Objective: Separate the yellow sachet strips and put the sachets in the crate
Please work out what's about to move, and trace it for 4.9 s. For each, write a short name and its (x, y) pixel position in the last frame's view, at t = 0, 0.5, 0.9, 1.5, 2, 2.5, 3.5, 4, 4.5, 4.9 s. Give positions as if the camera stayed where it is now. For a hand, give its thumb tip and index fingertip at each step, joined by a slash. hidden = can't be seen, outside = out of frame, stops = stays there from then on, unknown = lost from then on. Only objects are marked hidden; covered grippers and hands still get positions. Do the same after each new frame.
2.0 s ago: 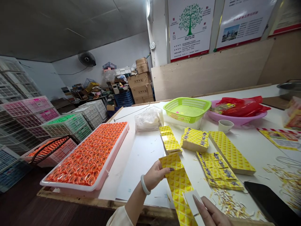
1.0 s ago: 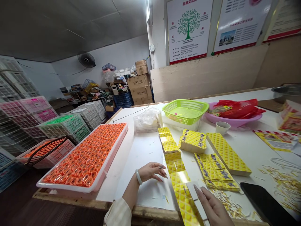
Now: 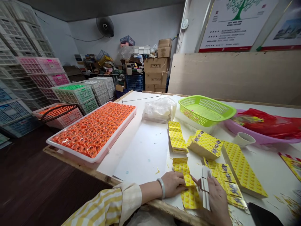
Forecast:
yellow patterned slotted strip: (186, 183) (189, 187) (188, 189) (188, 194) (187, 191) (186, 191) (187, 191) (186, 190) (184, 191) (183, 189)
yellow printed card with white back: (206, 187) (203, 194) (200, 193) (200, 195) (199, 189) (199, 189) (198, 191) (195, 186) (192, 190) (192, 189)
left hand: (188, 189)/(187, 189) (188, 195)/(186, 190) (189, 185)/(185, 170) (187, 195)/(184, 187) (187, 191)/(188, 191) (187, 191)/(190, 194) (186, 191)/(189, 193) (186, 189)/(188, 185) (187, 181)/(193, 172) (182, 177)/(193, 171)
right hand: (206, 174)/(203, 176) (201, 179)/(200, 184) (200, 178)/(200, 185) (202, 178)/(202, 187) (196, 180)/(202, 188) (195, 179)/(202, 188) (196, 183)/(200, 187) (194, 183)/(198, 186) (190, 182)/(196, 191) (191, 186)/(197, 196)

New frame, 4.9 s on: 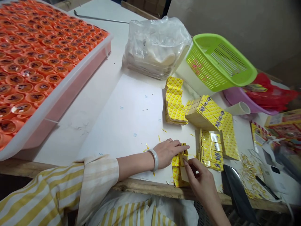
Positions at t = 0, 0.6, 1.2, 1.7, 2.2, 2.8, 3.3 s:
yellow patterned slotted strip: (177, 168) (178, 167) (179, 167) stops
yellow printed card with white back: (184, 165) (185, 165) (183, 163) (183, 164) (179, 162) (175, 163) (176, 163)
left hand: (175, 152)/(189, 147) (180, 163)/(190, 149) (180, 164)/(192, 150) (188, 178)/(183, 157) (181, 173)/(181, 161) (178, 169)/(180, 164) (179, 171)/(181, 164)
right hand: (185, 163)/(187, 170) (185, 175)/(192, 176) (187, 175)/(183, 177) (196, 184)/(195, 165) (192, 166)/(188, 161) (190, 160)/(187, 164) (193, 173)/(186, 164)

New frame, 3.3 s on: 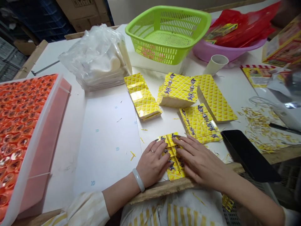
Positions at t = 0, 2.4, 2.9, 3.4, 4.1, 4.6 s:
yellow printed card with white back: (173, 154) (198, 125) stops
yellow patterned slotted strip: (142, 96) (141, 96) (138, 96) (175, 159) (166, 170) (162, 166)
left hand: (171, 163)/(171, 155) (137, 102)/(133, 104) (131, 100)/(129, 102) (169, 178)/(169, 162) (163, 188)/(167, 162) (158, 193)/(163, 165)

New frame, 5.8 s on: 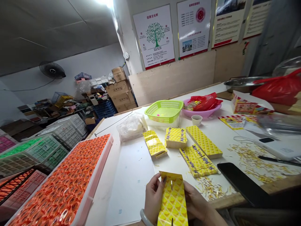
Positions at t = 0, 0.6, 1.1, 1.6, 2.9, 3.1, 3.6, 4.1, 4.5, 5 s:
yellow patterned slotted strip: (172, 202) (173, 186) (173, 186) (173, 186) (173, 186) (173, 186) (173, 186) (173, 186) (171, 188) (176, 181)
yellow printed card with white back: (176, 135) (176, 135) (176, 135) (176, 135) (188, 151) (186, 156) (189, 162) (185, 151) (187, 167) (188, 173)
left hand: (164, 179)/(165, 175) (156, 170)/(151, 161) (156, 170)/(152, 162) (155, 170)/(151, 162) (182, 146)/(181, 140) (179, 148)/(176, 136) (168, 151)/(176, 144) (178, 150)/(182, 157) (180, 205)/(170, 182) (183, 185)/(182, 189)
right hand: (174, 179)/(168, 186) (191, 155)/(199, 146) (189, 146)/(194, 140) (192, 144)/(194, 147) (196, 143)/(193, 148) (195, 145)/(186, 141) (193, 148)/(182, 143) (185, 149)/(185, 153) (180, 158)/(185, 164) (178, 167)/(182, 169)

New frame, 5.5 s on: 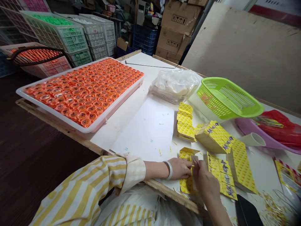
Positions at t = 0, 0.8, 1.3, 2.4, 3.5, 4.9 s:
yellow patterned slotted strip: (187, 171) (187, 170) (187, 177) (186, 177) (185, 177) (186, 175)
yellow printed card with white back: (195, 171) (194, 174) (197, 175) (196, 176) (196, 178) (192, 174)
left hand: (190, 177)/(186, 177) (189, 166)/(190, 153) (189, 169)/(188, 168) (188, 168)/(186, 167) (187, 167)/(193, 159) (186, 169)/(195, 163)
right hand: (195, 164)/(198, 168) (194, 165)/(197, 170) (197, 168)/(200, 173) (193, 165)/(195, 170) (194, 165)/(196, 171) (193, 170)/(193, 178)

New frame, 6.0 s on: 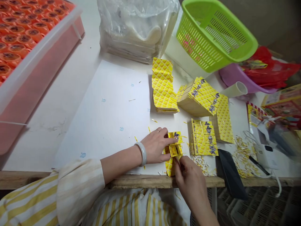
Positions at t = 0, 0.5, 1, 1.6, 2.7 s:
left hand: (172, 155)/(179, 142) (179, 161)/(179, 143) (173, 158)/(175, 147) (170, 156)/(173, 153) (172, 157)/(174, 155)
right hand: (177, 161)/(179, 170) (186, 168)/(183, 171) (184, 148)/(180, 147) (184, 156)/(179, 139) (182, 161)/(175, 156)

